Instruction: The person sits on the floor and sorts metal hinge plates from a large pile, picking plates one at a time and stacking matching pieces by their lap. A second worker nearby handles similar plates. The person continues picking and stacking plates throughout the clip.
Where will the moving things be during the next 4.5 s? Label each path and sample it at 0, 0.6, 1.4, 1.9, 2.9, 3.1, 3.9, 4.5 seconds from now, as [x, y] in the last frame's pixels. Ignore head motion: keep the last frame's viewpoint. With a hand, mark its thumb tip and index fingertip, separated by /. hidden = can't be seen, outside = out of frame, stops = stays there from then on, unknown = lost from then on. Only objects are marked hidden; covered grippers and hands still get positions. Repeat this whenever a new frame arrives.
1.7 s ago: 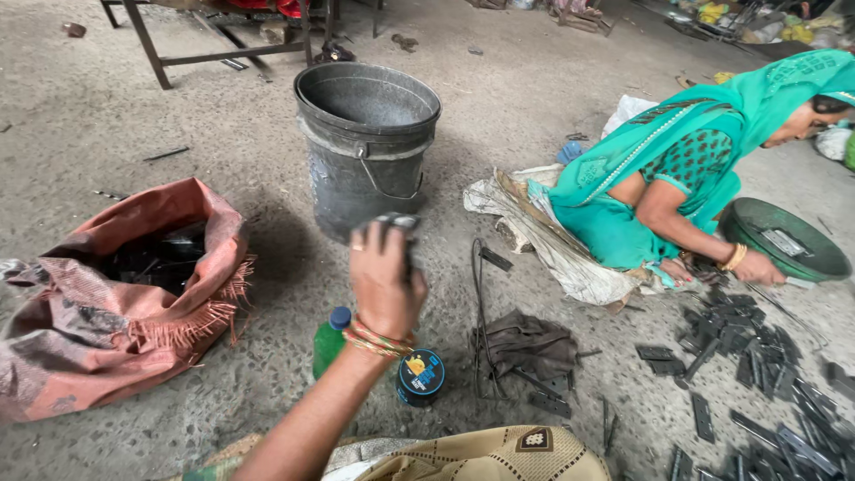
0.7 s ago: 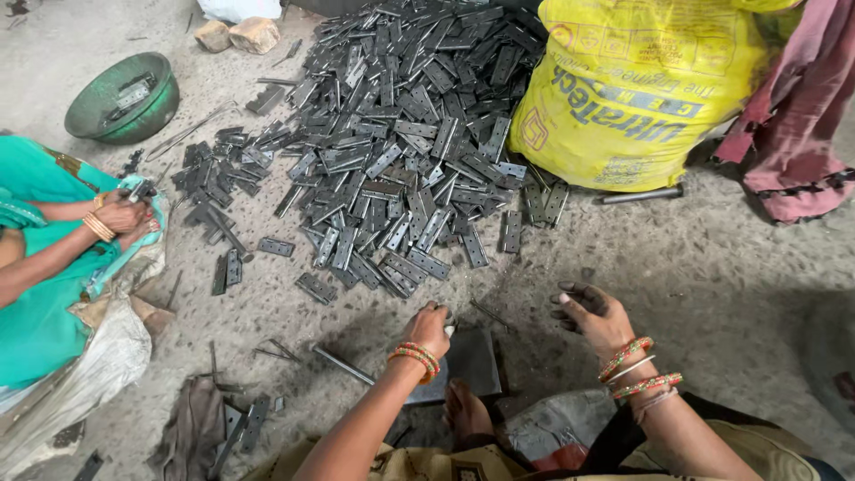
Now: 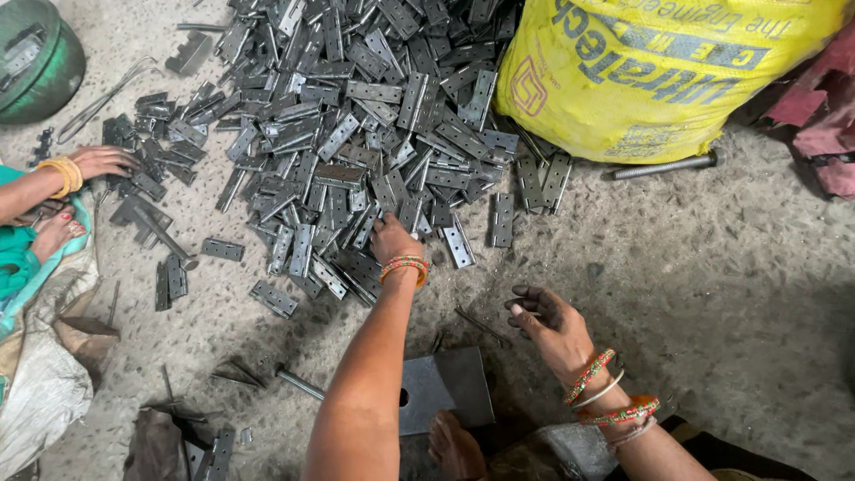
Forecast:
stack of steel hinges: [389, 192] [375, 285] [498, 410] [495, 456] [517, 385] [530, 362] [527, 344] [531, 357]
steel hinge plate: [408, 272] [408, 272] [408, 272] [408, 272] [408, 272] [408, 272] [406, 267] [425, 365]
left hand: [406, 238]/[389, 218] [383, 317]/[376, 300] [480, 457]/[465, 422] [475, 478]/[472, 462] [482, 390]/[484, 375] [434, 339]/[439, 326] [416, 292]/[426, 286] [418, 411]/[403, 383]
right hand: [516, 309]/[516, 291] [503, 341]/[506, 322] [487, 419]/[488, 403] [507, 446]/[498, 433] [529, 376]/[523, 365] [543, 351]/[541, 340] [538, 331]/[540, 312] [490, 387]/[485, 367]

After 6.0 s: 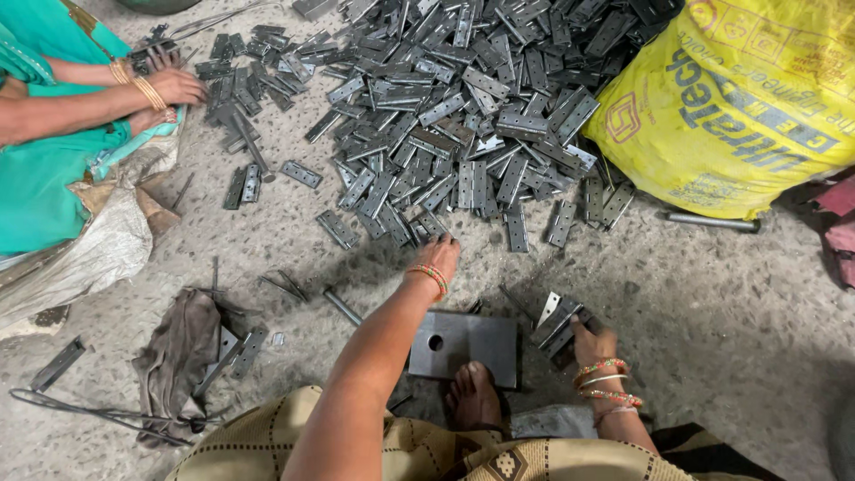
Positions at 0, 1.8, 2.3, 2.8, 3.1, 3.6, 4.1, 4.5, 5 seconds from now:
stack of steel hinges: [561, 326] hidden hidden [544, 313] [564, 323] [559, 318] [561, 318] [557, 321] [554, 323]
steel hinge plate: [418, 235] [418, 235] [418, 235] [418, 235] [418, 235] [424, 229] [431, 253] [436, 268] [449, 289]
left hand: [451, 256]/[454, 241] [458, 323]/[446, 293] unknown

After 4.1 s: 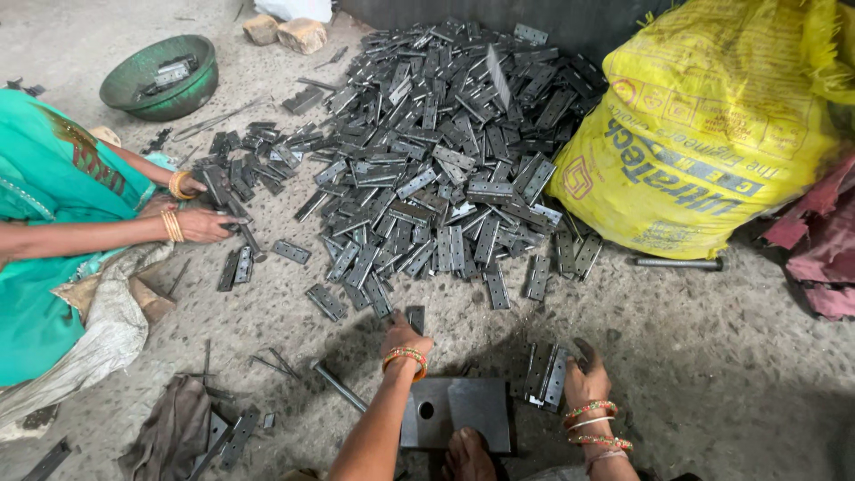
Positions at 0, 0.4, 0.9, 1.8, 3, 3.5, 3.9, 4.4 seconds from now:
steel hinge plate: [415, 319] [420, 335] [433, 357] [503, 401] hidden hidden hidden hidden
steel hinge plate: [444, 249] [444, 249] [444, 249] [444, 249] [444, 249] [444, 249] [442, 248] [456, 288]
left hand: [421, 340]/[393, 312] [413, 335]/[418, 336] [434, 389]/[426, 381] [499, 433]/[489, 416] [481, 360]/[478, 353] [441, 257]/[427, 247] [438, 260]/[429, 253] [453, 296]/[454, 295]
right hand: [571, 357]/[579, 339] [560, 354]/[562, 336] [525, 378]/[522, 362] [503, 389]/[497, 381] [564, 372]/[566, 366] [566, 364]/[574, 357] [552, 373]/[572, 363] [559, 356]/[571, 363]

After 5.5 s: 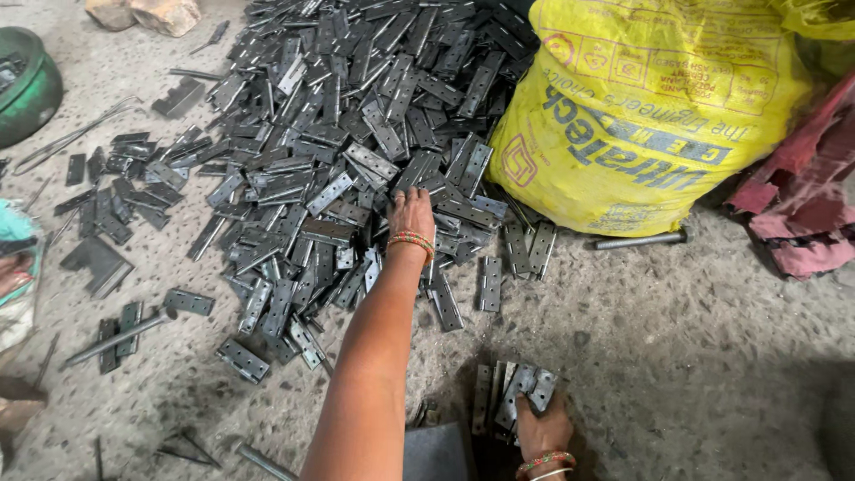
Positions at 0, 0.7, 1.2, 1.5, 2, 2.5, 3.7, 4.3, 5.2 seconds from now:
steel hinge plate: [446, 306] [446, 306] hidden hidden hidden [471, 338] hidden hidden hidden
steel hinge plate: [490, 283] [490, 283] [490, 283] [490, 283] [490, 283] [490, 283] [499, 286] [489, 303] [472, 336]
left hand: [421, 203]/[422, 192] [430, 327]/[433, 316] [474, 277]/[486, 260] [505, 216]/[504, 202] [499, 295]/[510, 286] [449, 339]/[460, 312] [495, 314]/[477, 289] [482, 305]/[472, 297] outside/[394, 454]
right hand: [522, 395]/[544, 390] [530, 378]/[552, 385] [511, 397]/[537, 391] [513, 395]/[545, 389] [511, 396]/[540, 391] [522, 387]/[538, 392] [513, 395]/[538, 390] [513, 394]/[536, 393] [521, 399]/[537, 390]

